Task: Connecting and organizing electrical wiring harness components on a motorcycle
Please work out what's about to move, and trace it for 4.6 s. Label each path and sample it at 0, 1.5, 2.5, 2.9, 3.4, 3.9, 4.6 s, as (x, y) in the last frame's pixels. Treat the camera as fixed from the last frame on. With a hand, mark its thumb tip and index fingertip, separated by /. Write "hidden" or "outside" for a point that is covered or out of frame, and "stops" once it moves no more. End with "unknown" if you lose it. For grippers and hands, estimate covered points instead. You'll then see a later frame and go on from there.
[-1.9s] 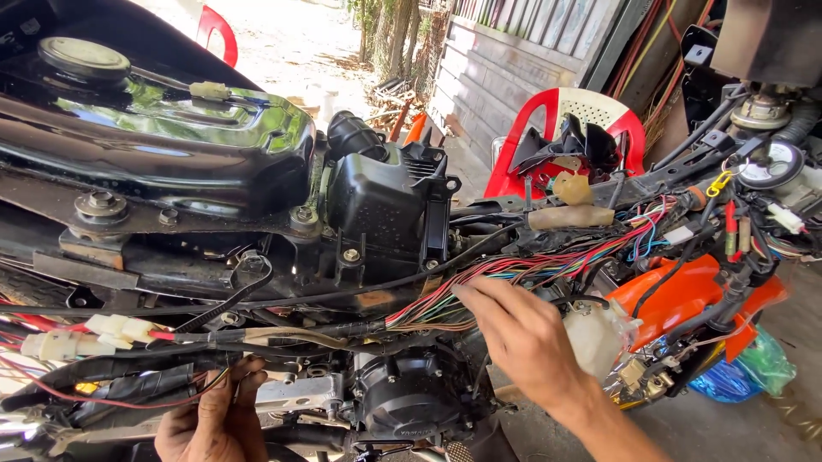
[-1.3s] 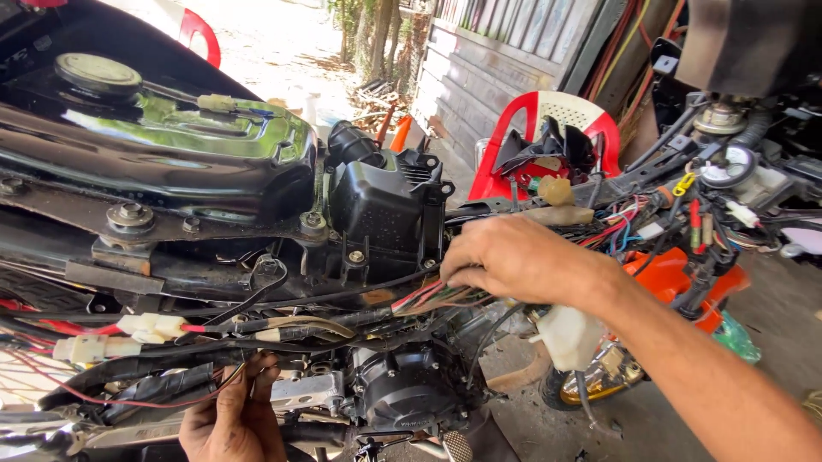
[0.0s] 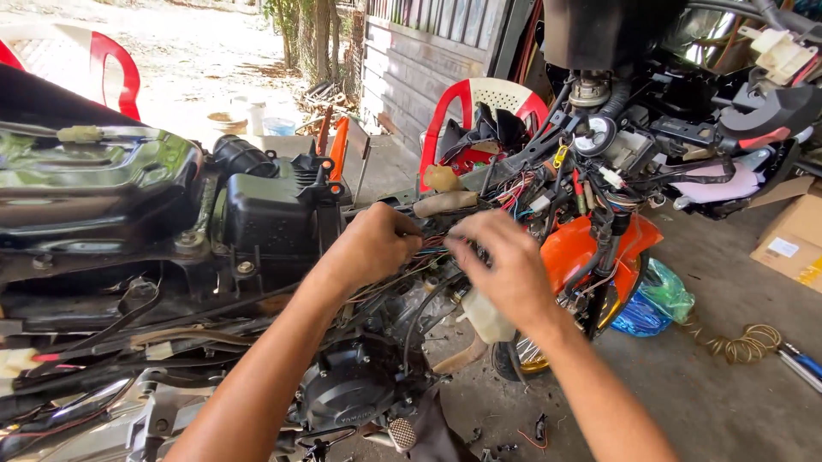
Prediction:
multicolored wiring harness: (430, 246) (426, 245) (405, 253) (382, 273) (379, 285) (375, 289) (380, 274)
left hand: (421, 243)/(423, 239) (432, 205)/(434, 210) (384, 259)/(395, 247) (357, 313)/(362, 293) (365, 360)/(367, 324) (327, 333)/(343, 300) (333, 265)/(349, 253)
right hand: (446, 247)/(445, 239) (444, 282)/(449, 258) (415, 277)/(411, 263) (403, 309)/(416, 303) (410, 316)/(415, 305) (411, 309)/(421, 311) (418, 312)/(423, 301)

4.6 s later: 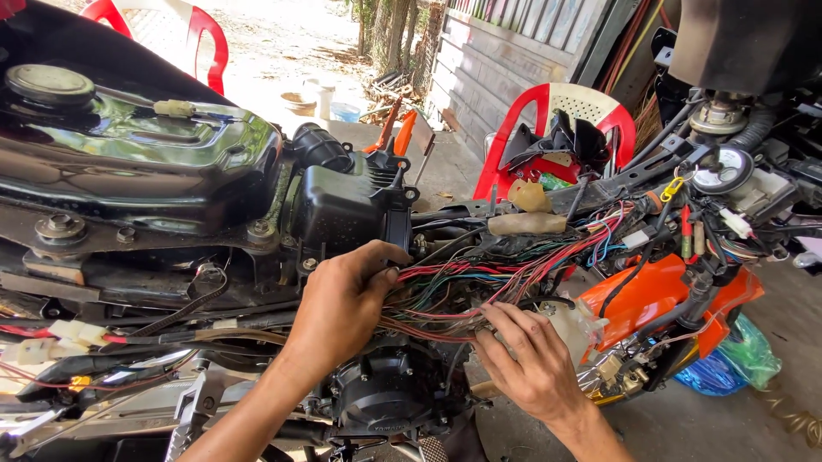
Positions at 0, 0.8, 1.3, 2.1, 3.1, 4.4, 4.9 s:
multicolored wiring harness: (437, 293) (437, 296) (428, 297) (444, 288) (486, 276) (483, 299) (454, 267)
left hand: (390, 276)/(408, 266) (388, 281)/(402, 282) (382, 287)/(399, 286) (425, 304)/(417, 297) (447, 268)/(436, 297) (481, 282)/(500, 265) (417, 233)/(438, 229)
right hand: (471, 340)/(479, 330) (477, 338)/(482, 325) (477, 337)/(477, 318) (468, 269)/(462, 266) (487, 312)/(480, 325) (518, 279)/(513, 264) (526, 250)/(524, 242)

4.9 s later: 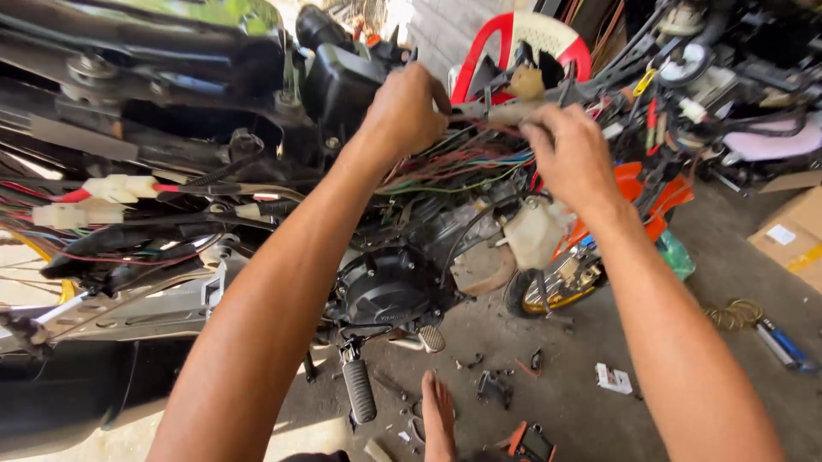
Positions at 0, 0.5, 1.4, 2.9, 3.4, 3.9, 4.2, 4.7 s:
multicolored wiring harness: (462, 154) (457, 144) (445, 117) hidden hidden (263, 228) (238, 210) (228, 186)
left hand: (431, 118)/(448, 115) (445, 92)/(455, 83) (450, 67)/(468, 76) unknown
right hand: (527, 134)/(524, 128) (538, 105)/(537, 98) (463, 127)/(448, 139) unknown

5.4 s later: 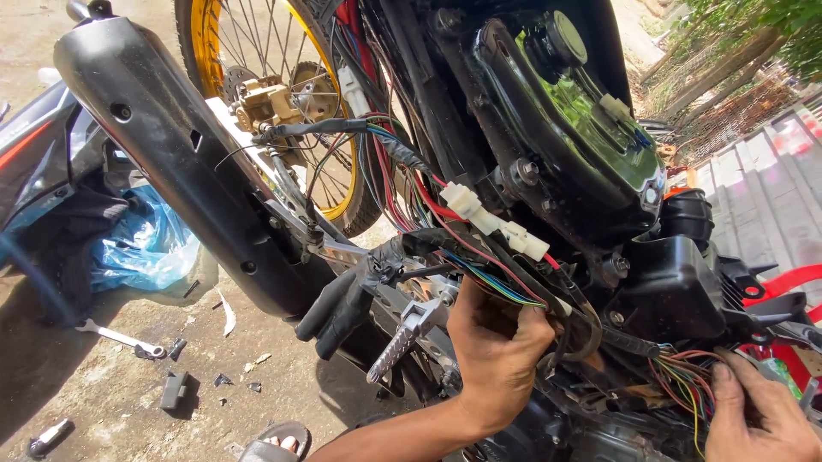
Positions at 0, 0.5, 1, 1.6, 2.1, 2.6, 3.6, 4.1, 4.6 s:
multicolored wiring harness: (507, 280) (506, 282) (516, 282) (507, 260) (530, 262) (528, 257) (471, 297) (456, 297) (450, 288)
left hand: (536, 303)/(526, 284) (533, 304)/(532, 294) (546, 299)/(531, 298) (540, 291)/(524, 275) (550, 295)/(539, 274) (556, 292)/(538, 277) (423, 329)/(431, 311) (380, 322)/(392, 320) (430, 319)/(441, 310)
right hand: (726, 365)/(731, 352) (725, 365)/(730, 352) (603, 387)/(598, 368) (514, 287)/(545, 262) (582, 258)/(568, 244) (584, 257)/(562, 242) (483, 327)/(490, 327) (472, 324)/(473, 324) (458, 319)/(459, 306)

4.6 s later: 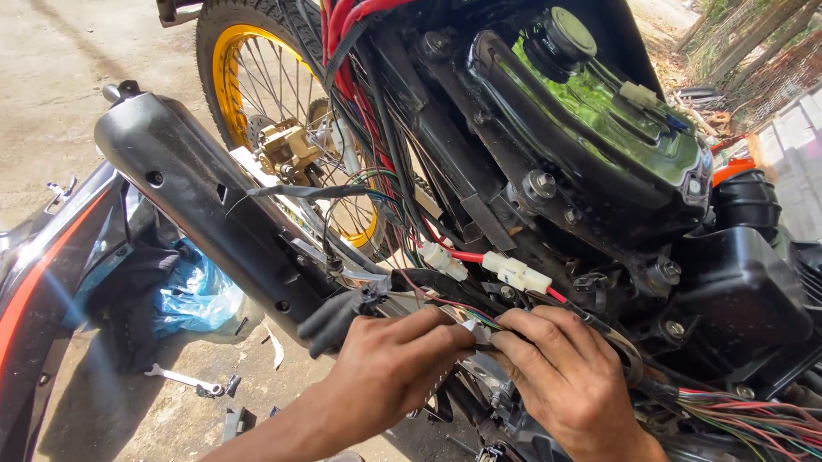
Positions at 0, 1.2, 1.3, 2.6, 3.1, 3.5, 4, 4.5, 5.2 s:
multicolored wiring harness: (482, 314) (479, 311) (481, 312) (487, 321) (490, 331) (487, 324) (475, 319) (475, 316) (479, 312)
left hand: (464, 351)/(474, 340) (468, 334)/(470, 339) (467, 333)/(471, 338) (464, 325)/(472, 319) (467, 375)/(480, 356) (386, 326)/(395, 322) (328, 313)/(340, 300) (416, 342)/(408, 309) (468, 353)/(429, 294)
right hand: (495, 346)/(494, 332) (490, 330)/(498, 345) (491, 331)/(499, 346) (492, 375)/(487, 359) (485, 361)/(494, 352) (477, 368)/(486, 354) (475, 361)/(485, 355) (466, 346)/(479, 346) (493, 349)/(488, 328)

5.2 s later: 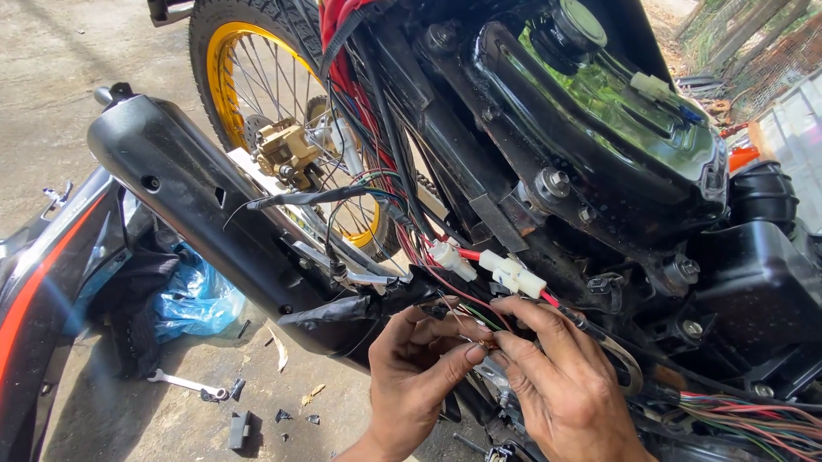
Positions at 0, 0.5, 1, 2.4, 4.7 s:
multicolored wiring harness: (485, 316) (482, 313) (479, 310) (464, 311) outside
left hand: (475, 359)/(433, 299) (489, 351)/(452, 315) (459, 349)/(437, 316) (475, 357)/(474, 341) unknown
right hand: (501, 354)/(495, 332) (512, 359)/(494, 337) (502, 354)/(491, 335) (501, 346)/(499, 343) outside

